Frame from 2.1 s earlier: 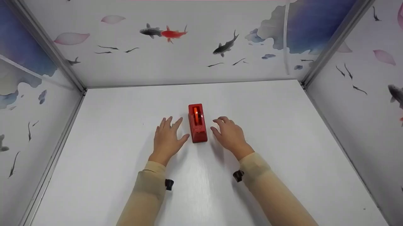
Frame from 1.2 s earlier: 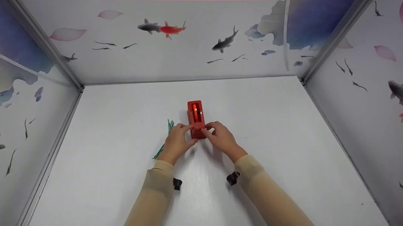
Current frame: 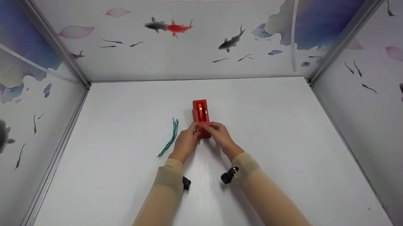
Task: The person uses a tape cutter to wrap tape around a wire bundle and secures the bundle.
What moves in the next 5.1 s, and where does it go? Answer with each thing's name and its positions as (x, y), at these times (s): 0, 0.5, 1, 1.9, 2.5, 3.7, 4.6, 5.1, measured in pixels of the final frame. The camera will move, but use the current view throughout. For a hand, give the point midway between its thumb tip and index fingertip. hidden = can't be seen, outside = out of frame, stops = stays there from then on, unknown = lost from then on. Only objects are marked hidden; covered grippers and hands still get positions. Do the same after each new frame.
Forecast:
clear tape strip: hidden hidden hidden (205, 124) (206, 130) (207, 135) stops
left hand: (204, 130) (204, 130) (204, 130) (203, 131) (203, 132) (174, 143) stops
right hand: (207, 126) (204, 126) (204, 126) (210, 127) (210, 137) (210, 142) stops

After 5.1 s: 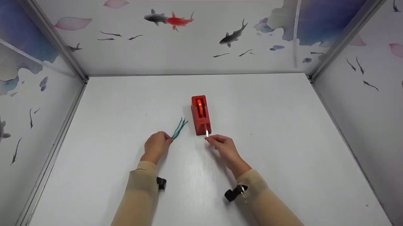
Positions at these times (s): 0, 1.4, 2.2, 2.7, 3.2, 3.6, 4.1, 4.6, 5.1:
green wire bundle: (173, 137) (177, 144) (174, 144) (178, 145) (187, 153) (201, 137) (206, 133) (205, 132) (205, 129)
left hand: (175, 141) (178, 147) (177, 148) (181, 147) (189, 154) (202, 140) (206, 135) (204, 135) (205, 130)
right hand: (209, 139) (209, 139) (209, 138) (211, 138) (211, 136) (211, 138) (212, 141) (220, 133) (213, 126)

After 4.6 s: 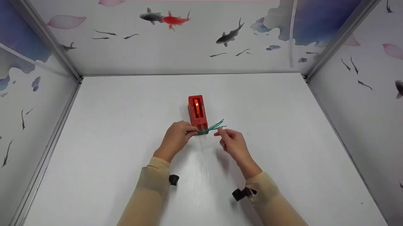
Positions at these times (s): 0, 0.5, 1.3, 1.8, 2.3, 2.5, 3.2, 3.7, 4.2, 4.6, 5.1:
clear tape strip: (202, 134) (203, 130) (202, 129) (202, 127) stops
left hand: (202, 135) (203, 130) (203, 127) stops
right hand: (217, 133) (210, 126) (208, 128) (210, 127) (211, 128) (210, 129) (211, 125) (210, 127) (210, 130) (208, 129) (210, 126)

